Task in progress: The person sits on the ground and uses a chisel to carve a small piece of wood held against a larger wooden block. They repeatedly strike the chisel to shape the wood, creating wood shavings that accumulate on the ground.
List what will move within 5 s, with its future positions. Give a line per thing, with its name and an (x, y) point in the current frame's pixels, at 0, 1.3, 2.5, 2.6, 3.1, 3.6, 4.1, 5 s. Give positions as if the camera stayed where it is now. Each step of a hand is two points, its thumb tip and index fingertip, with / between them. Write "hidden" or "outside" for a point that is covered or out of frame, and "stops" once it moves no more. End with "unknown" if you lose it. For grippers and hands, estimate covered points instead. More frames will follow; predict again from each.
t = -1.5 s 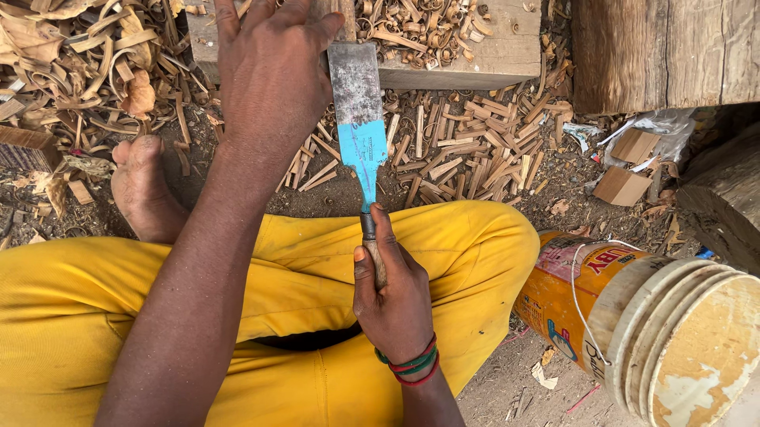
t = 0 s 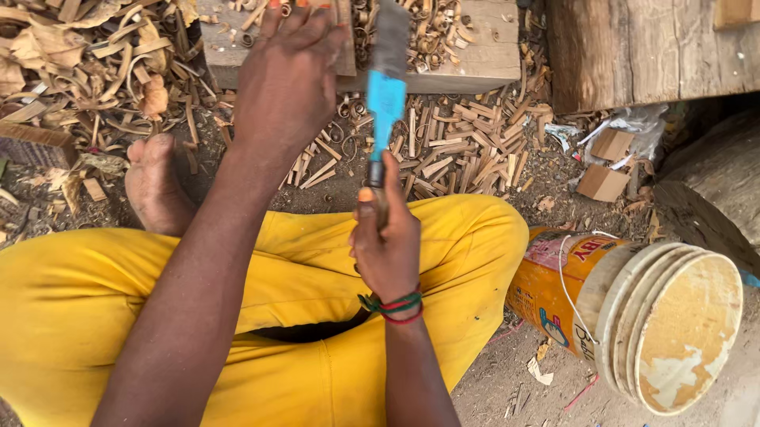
blue chisel with wooden handle: (384, 115) (371, 161) (360, 155) (361, 155) (343, 99) (374, 164) (364, 155) (399, 150)
small shaved wood strip: hidden (350, 28) (342, 21) (342, 21) (341, 24) (340, 27) (343, 22) (327, 4)
left hand: (322, 57)/(339, 30) (308, 46)/(330, 34) (329, 93)/(346, 62) (350, 113)/(353, 88) (314, 80)/(333, 44) (288, 56)/(315, 17) (336, 106)/(337, 97) (323, 63)/(338, 40)
right hand: (361, 193)/(384, 149) (367, 246)/(382, 204) (356, 241)/(373, 189) (352, 233)/(370, 179) (327, 191)/(345, 137) (374, 248)/(387, 207) (356, 236)/(369, 187) (379, 224)/(399, 184)

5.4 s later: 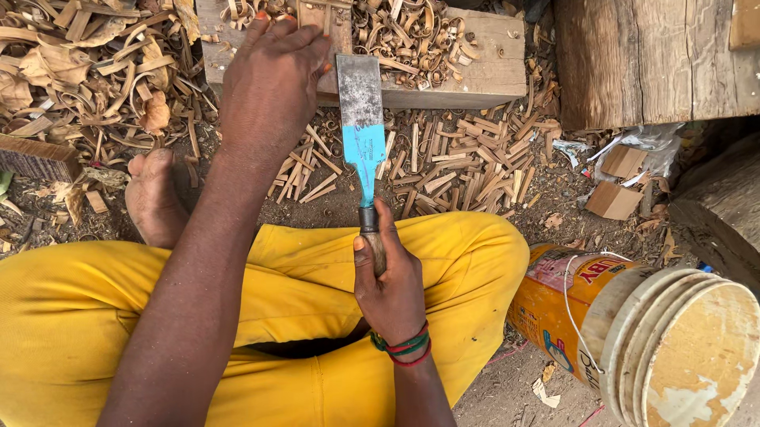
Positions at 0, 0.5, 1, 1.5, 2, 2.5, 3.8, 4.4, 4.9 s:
blue chisel with wooden handle: (366, 160) (368, 163) (359, 167) (359, 165) (362, 164) (359, 142) (372, 163) (372, 169) (363, 168)
small shaved wood strip: (327, 26) (331, 23) (341, 34) (341, 31) (332, 30) (332, 30) (331, 28) (330, 32) (340, 39)
left hand: (320, 66)/(327, 42) (308, 63)/(328, 38) (305, 72)/(325, 38) (301, 73)/(324, 40) (343, 125)/(340, 112) (348, 101)/(346, 72) (320, 72)/(330, 54) (312, 68)/(328, 43) (318, 86)/(325, 44)
right hand: (358, 242)/(376, 201) (360, 248)/(377, 205) (354, 254)/(371, 207) (356, 251)/(369, 207) (353, 244)/(366, 196) (344, 221)/(357, 171) (366, 245)/(381, 206) (366, 253)/(382, 210) (361, 255)/(377, 211)

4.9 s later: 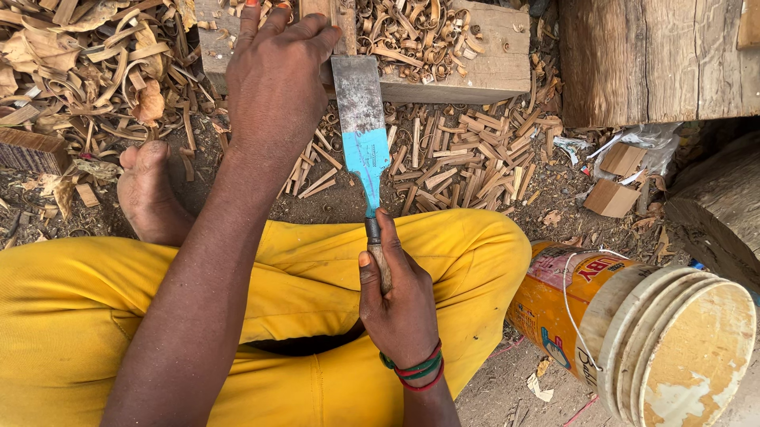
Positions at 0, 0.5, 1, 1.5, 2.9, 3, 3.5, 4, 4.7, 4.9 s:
blue chisel with wooden handle: (368, 166) (359, 152) (357, 119) (401, 157) (343, 103) (340, 97) (394, 155) (380, 167) (353, 156) (358, 145)
small shaved wood strip: (347, 30) (336, 23) (335, 28) (333, 33) hidden hidden (326, 16) (335, 25) (340, 18) (340, 18)
left hand: (322, 78)/(331, 34) (328, 93)/(343, 70) (339, 73)/(339, 50) (300, 52)/(329, 25) (321, 64)/(337, 34) (312, 75)/(338, 30) (330, 68)/(339, 47) (323, 63)/(332, 38) (326, 77)/(343, 70) (346, 99)/(343, 73)
right hand: (365, 255)/(381, 210) (354, 245)/(372, 192) (331, 211)/(352, 154) (388, 246)/(408, 199) (313, 201)/(336, 140) (315, 201)/(335, 139) (376, 238)/(397, 196) (372, 250)/(388, 208) (349, 244)/(363, 194) (344, 232)/(358, 179)

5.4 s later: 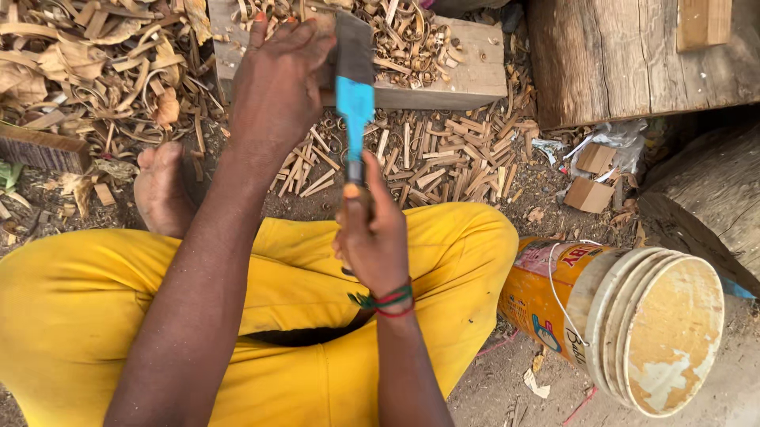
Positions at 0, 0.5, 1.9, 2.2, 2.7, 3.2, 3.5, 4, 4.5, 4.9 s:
blue chisel with wooden handle: (355, 114) (423, 170) (529, 152) (612, 203) (621, 229) (619, 217) (611, 209) (607, 205) (606, 206) (606, 212)
small shaved wood strip: (331, 46) (328, 54) (286, 140) (279, 146) hidden hidden hidden hidden hidden hidden
small wood strip: hidden hidden hidden hidden hidden hidden hidden hidden (456, 148) (405, 140)
left hand: (303, 65)/(331, 44) (314, 58)/(331, 54) (270, 163)/(284, 131) (282, 156)/(282, 126) (369, 190)/(376, 171) (444, 183)/(452, 178) (441, 152)/(462, 143) (445, 145)/(463, 127) (452, 157)/(467, 131) (401, 143)/(414, 117)
right hand: (346, 194)/(364, 152) (404, 230)/(418, 199) (487, 221)/(514, 190) (536, 255)/(577, 229) (562, 259)/(573, 236) (559, 247)/(570, 228) (559, 243)/(566, 222) (558, 240)/(554, 223) (562, 241)/(565, 219) (558, 246)/(562, 224)

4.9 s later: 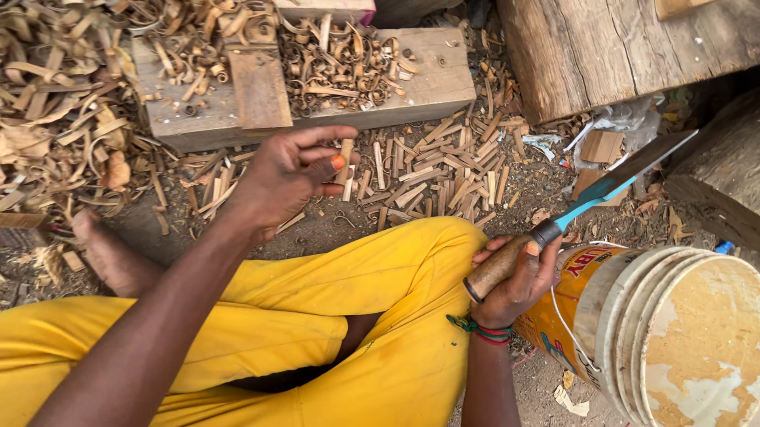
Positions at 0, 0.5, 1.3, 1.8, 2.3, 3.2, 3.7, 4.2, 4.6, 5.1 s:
blue chisel with wooden handle: (588, 199) (576, 201) (569, 202) (571, 203) (577, 201) (577, 182) (574, 180) (576, 179) (577, 188) (581, 186)
small wood strip: (344, 160) (266, 123) (264, 126) (263, 115) (297, 154) (416, 174) hidden hidden hidden hidden
left hand: (339, 165)/(352, 134) (265, 133)/(262, 112) (259, 127)/(265, 95) (259, 124)/(262, 104) (294, 154)/(304, 123) (412, 178)/(425, 161) (420, 181)/(426, 176) (414, 172)/(422, 168) (404, 177)/(416, 167) (472, 186)/(470, 183)
right hand: (536, 246)/(545, 218) (525, 247)/(528, 226) (522, 248)/(528, 224) (525, 246)/(530, 225) (527, 246)/(530, 221) (526, 238)/(528, 214) (526, 235)/(525, 215) (526, 234)/(529, 210) (530, 236)/(532, 210) (531, 238)/(535, 212)

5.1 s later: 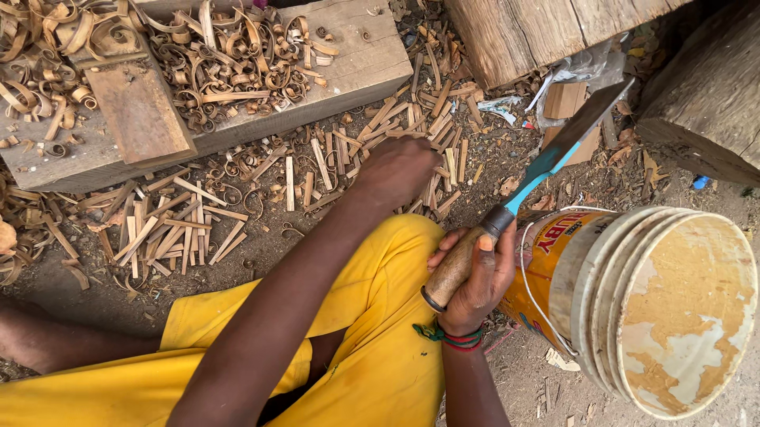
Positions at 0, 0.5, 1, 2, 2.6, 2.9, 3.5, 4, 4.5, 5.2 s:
blue chisel with wooden handle: (537, 173) (544, 169) (534, 184) (524, 187) (523, 186) (525, 184) (526, 180) (524, 181) stops
small pale wood strip: hidden (446, 153) (285, 183) (219, 182) (163, 148) (152, 121) (134, 106) (121, 98) (158, 99) (164, 82)
left hand: (430, 175)/(429, 170) (445, 166)/(451, 154) (275, 179)/(277, 146) (190, 171)/(196, 144) (153, 141)/(129, 92) (135, 115)/(125, 77) (100, 90)/(101, 62) (145, 147)/(137, 117) (167, 147)/(172, 130) (150, 105)/(150, 96)
right hand: (487, 239)/(492, 205) (491, 237)/(492, 205) (489, 241)/(493, 208) (479, 241)/(481, 213) (478, 240)/(478, 213) (483, 240)/(483, 217) stops

